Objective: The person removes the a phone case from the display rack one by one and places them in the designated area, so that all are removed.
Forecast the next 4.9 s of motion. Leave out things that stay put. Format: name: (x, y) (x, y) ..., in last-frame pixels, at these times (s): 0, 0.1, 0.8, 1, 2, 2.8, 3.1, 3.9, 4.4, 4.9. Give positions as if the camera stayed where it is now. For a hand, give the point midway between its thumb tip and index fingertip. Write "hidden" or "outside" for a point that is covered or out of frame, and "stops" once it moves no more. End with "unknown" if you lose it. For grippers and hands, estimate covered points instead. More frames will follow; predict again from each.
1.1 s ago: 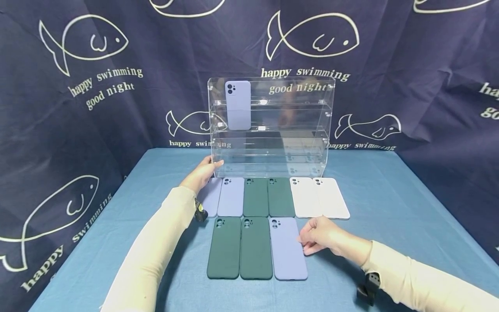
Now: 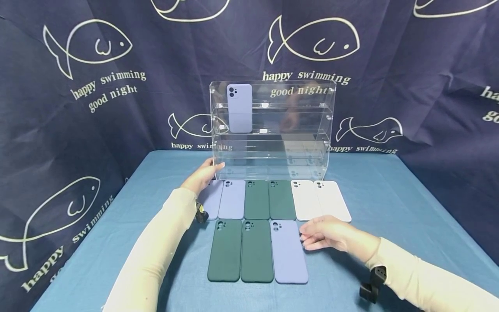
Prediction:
right hand: (305, 235) (304, 232) (301, 217) (300, 210) (288, 165) (273, 113) (270, 106) (262, 89) (256, 94) (254, 100)

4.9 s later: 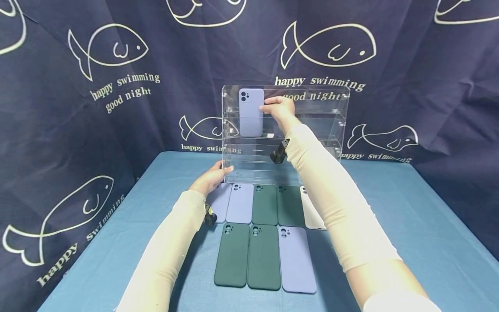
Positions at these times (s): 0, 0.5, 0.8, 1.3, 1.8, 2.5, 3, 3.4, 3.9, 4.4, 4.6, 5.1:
lavender phone case: (251, 112) (251, 112) (252, 112) (256, 107) (265, 93) (282, 99) (291, 111) (300, 129) (309, 159) (307, 180) (309, 188) (320, 221)
right hand: (266, 104) (267, 107) (267, 107) (270, 102) (278, 90) (299, 96) (309, 109) (318, 125) (327, 155) (325, 176) (326, 183) (333, 213)

